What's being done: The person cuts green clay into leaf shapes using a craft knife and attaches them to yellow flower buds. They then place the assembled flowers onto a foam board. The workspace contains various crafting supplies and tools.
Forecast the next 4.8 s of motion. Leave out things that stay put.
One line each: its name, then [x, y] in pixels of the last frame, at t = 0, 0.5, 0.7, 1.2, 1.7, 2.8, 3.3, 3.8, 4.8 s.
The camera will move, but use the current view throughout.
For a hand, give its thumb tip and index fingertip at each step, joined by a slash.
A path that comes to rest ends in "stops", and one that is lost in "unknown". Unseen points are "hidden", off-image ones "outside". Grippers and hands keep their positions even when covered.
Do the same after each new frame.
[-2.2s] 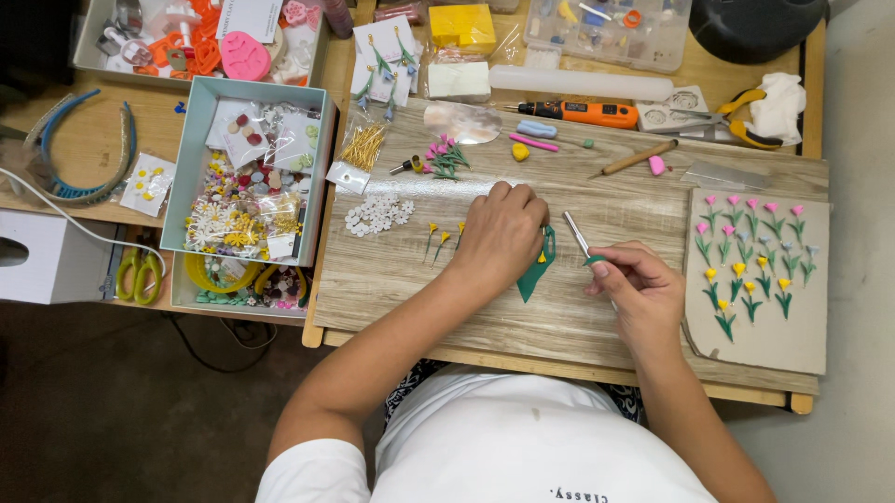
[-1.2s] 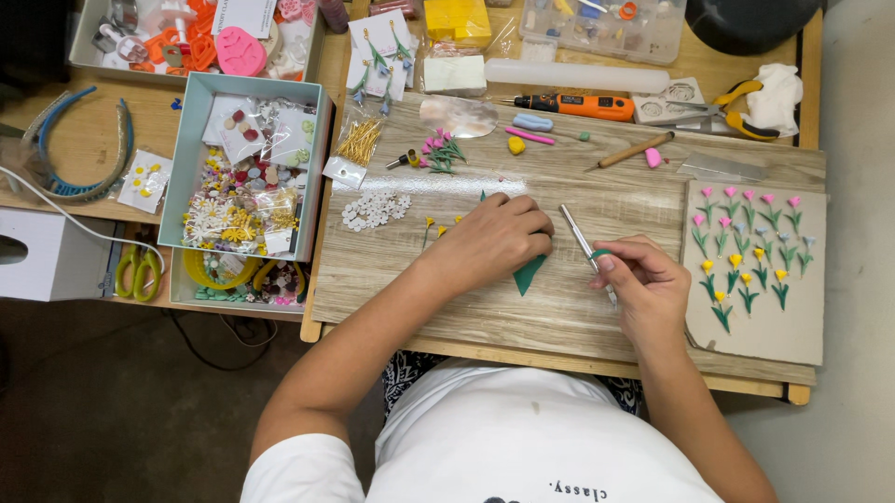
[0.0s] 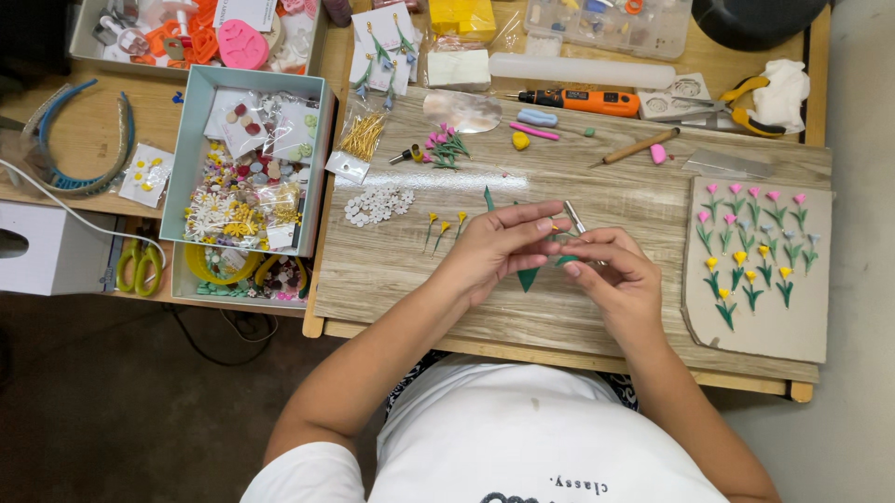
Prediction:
yellow clay flower bud on a pin stem: [551, 238] [546, 244] [550, 265] [534, 275] [530, 276] [544, 258] [552, 240] [565, 241] [565, 240]
green clay leaf: [566, 260] [577, 267] [563, 292] [565, 311] [572, 316] [566, 297] [581, 271] [578, 271] [573, 267]
left hand: [550, 224]/[558, 207] [544, 224]/[559, 209] [547, 234]/[571, 233] [532, 236]/[569, 247] [526, 235]/[562, 247] [556, 279]/[557, 268] [554, 268]/[557, 258] stops
right hand: [568, 262]/[568, 246] [577, 273]/[579, 253] [559, 294]/[558, 279] [560, 320]/[557, 304] [571, 323]/[567, 309] [564, 304]/[563, 290] [577, 274]/[583, 263] [574, 270]/[577, 262] [566, 267]/[570, 259]

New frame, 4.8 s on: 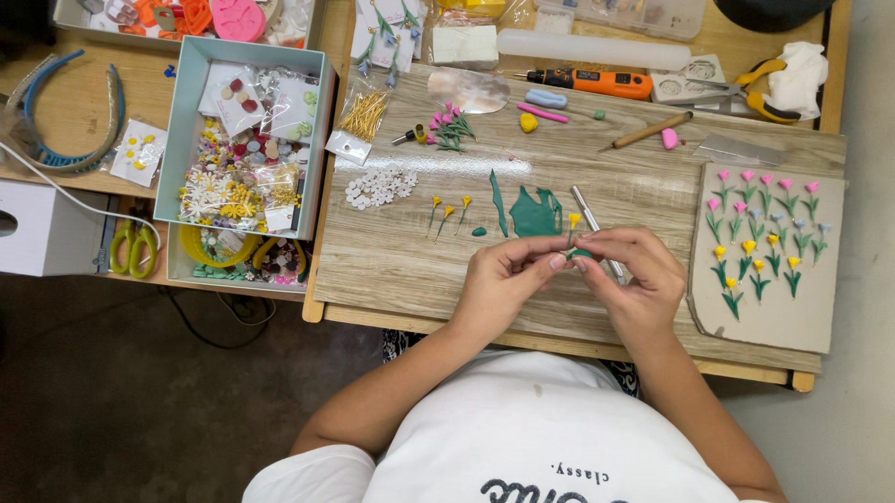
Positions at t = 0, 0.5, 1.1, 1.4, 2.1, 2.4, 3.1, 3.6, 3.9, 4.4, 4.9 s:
yellow clay flower bud on a pin stem: [573, 225] [579, 230] [590, 247] [590, 245] [594, 250] [592, 252] [589, 251] [587, 250] [589, 252] [577, 249] [575, 248]
green clay leaf: [582, 253] [580, 255] [579, 265] [574, 264] [575, 263] [574, 264] [570, 266] [570, 265] [573, 271] [574, 270] [562, 264]
left hand: [564, 259]/[569, 241] [564, 262]/[568, 244] [571, 277]/[576, 258] [572, 270]/[580, 255] [569, 278]/[581, 271] [567, 275]/[581, 275] [573, 281]/[584, 282] [576, 282]/[581, 280] [577, 286]/[578, 282] [573, 282]/[572, 276] [574, 284]/[566, 276]
right hand: [575, 254]/[579, 245] [571, 256]/[581, 245] [581, 267]/[593, 252] [587, 264]/[585, 254] [583, 264]/[590, 260] [581, 266]/[588, 262] [577, 267]/[586, 264] [576, 264]/[585, 263] [578, 267]/[585, 264] [602, 256]/[586, 246] [603, 250]/[589, 247]

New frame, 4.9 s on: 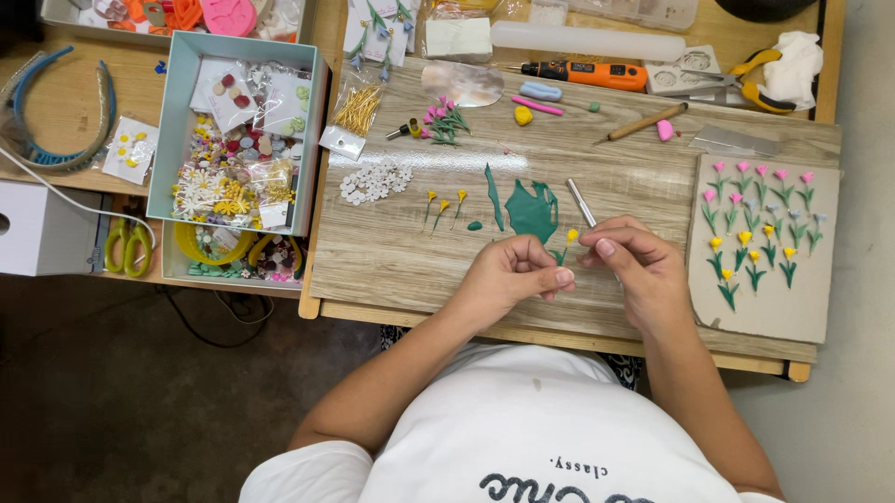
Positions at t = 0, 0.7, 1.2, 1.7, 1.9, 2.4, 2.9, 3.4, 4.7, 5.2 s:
yellow clay flower bud on a pin stem: [571, 240] [559, 230] [572, 242] [576, 242] [568, 232] [469, 206] [451, 204] [467, 206] [549, 236] [551, 236]
green clay leaf: [558, 257] [555, 251] [565, 257] [568, 259] [558, 249] [462, 219] [447, 218] [462, 220] [542, 254] [545, 254]
green clay leaf: [492, 244] [492, 244] [492, 244] [492, 244] [492, 244] [492, 244] [487, 245] [511, 240] [550, 258] [550, 255]
left hand: [569, 277]/[562, 269] [561, 264]/[562, 255] [559, 267]/[559, 256] [560, 269]/[562, 258] [562, 264]/[566, 255] [468, 231]/[473, 223] [449, 231]/[456, 223] [470, 234]/[481, 226] [539, 271]/[548, 268] [544, 270]/[553, 267]
right hand: [599, 243]/[584, 239] [573, 264]/[580, 231] [573, 260]/[581, 250] [576, 267]/[600, 240] [612, 255]/[608, 243] [534, 240]/[532, 228] [489, 258]/[492, 255] [514, 240]/[511, 231] [553, 266]/[556, 251] [550, 262]/[554, 249]

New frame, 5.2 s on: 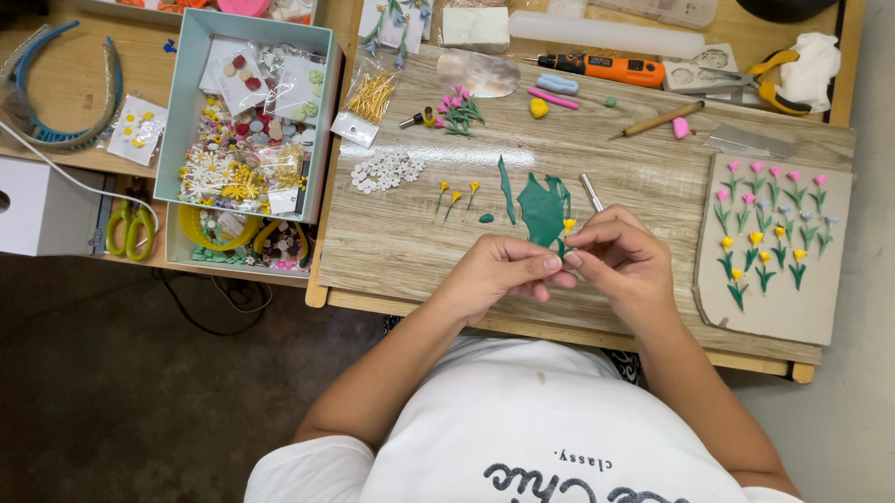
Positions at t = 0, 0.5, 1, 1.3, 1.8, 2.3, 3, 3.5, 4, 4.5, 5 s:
yellow clay flower bud on a pin stem: [568, 229] [560, 227] [564, 232] [565, 232] [571, 237] [578, 248] [582, 234] stops
left hand: [559, 263]/[568, 260] [560, 263]/[567, 256] [563, 264]/[567, 255] [558, 262]/[565, 253] [559, 259]/[575, 258] [555, 290]/[580, 278] [571, 286]/[594, 258] [562, 282]/[583, 273] [561, 282]/[584, 259] [553, 272]/[574, 250] [564, 266]/[573, 251]
right hand: [566, 255]/[570, 242] [565, 252]/[592, 215] [568, 251]/[589, 197] [573, 255]/[588, 207] [559, 274]/[552, 220] [558, 277]/[558, 218] [565, 266]/[572, 210] [559, 268]/[568, 209] [560, 267]/[567, 218] [570, 259]/[574, 236] [566, 264]/[572, 238]

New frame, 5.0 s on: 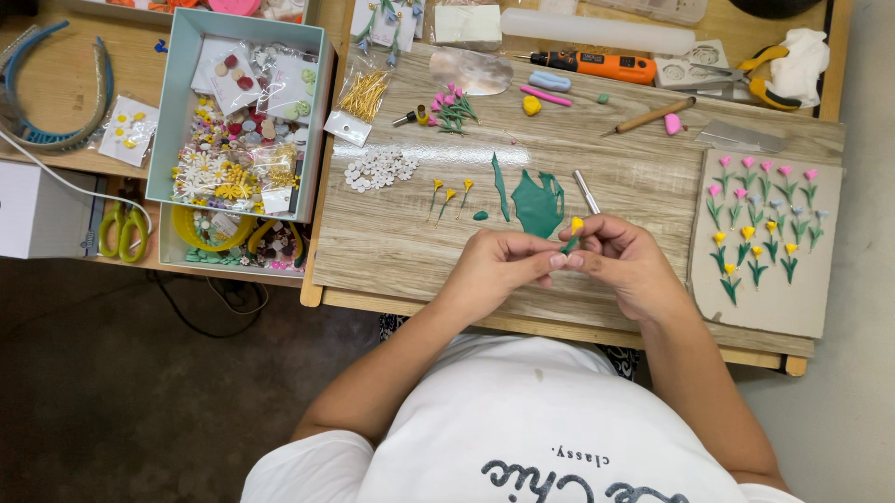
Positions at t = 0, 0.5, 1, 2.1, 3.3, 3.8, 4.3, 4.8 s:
left hand: [558, 262]/[567, 247] [557, 252]/[560, 239] [557, 253]/[565, 243] [562, 251]/[570, 248] [566, 264]/[570, 253] [566, 261]/[572, 251] [576, 261]/[584, 254] [574, 252]/[583, 248]
right hand: [560, 260]/[566, 233] [573, 259]/[579, 236] [567, 268]/[569, 233] [574, 249]/[580, 235] [580, 253]/[589, 237] [591, 252]/[588, 228] [584, 248]/[580, 235] [607, 232]/[599, 218]

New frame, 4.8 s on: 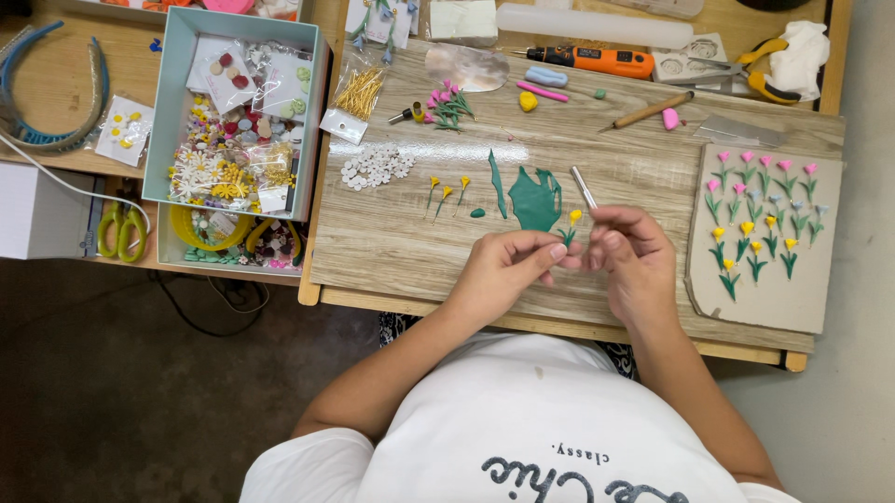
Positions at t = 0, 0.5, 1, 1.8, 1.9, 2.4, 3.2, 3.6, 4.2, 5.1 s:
yellow clay flower bud on a pin stem: [573, 222] [557, 207] [571, 205] [630, 207] [668, 214] [757, 244] [776, 250] [763, 247] [821, 274] [794, 277]
green clay leaf: [562, 236] [554, 220] [565, 222] [630, 222] [667, 228] [755, 258] [775, 264] [759, 260] [815, 286] [793, 288]
green clay leaf: [571, 236] [559, 220] [569, 222] [636, 221] [673, 227] [765, 258] [783, 264] [769, 260] [827, 287] [801, 289]
left hand: [572, 250]/[581, 246] [561, 228]/[572, 227] [554, 239]/[569, 231] [621, 241]/[631, 226] [657, 248]/[668, 231] [760, 272]/[753, 262] [774, 264]/[766, 261] [763, 220]/[760, 256] [887, 186]/[881, 195] [855, 218]/[857, 209]
right hand: [605, 230]/[597, 215] [562, 247]/[564, 239] [568, 243]/[572, 242] [637, 239]/[643, 249] [672, 244]/[676, 255] [769, 284]/[764, 292] [784, 285]/[778, 292] [767, 281]/[766, 288] [824, 307]/[817, 315] [799, 308]/[804, 318]

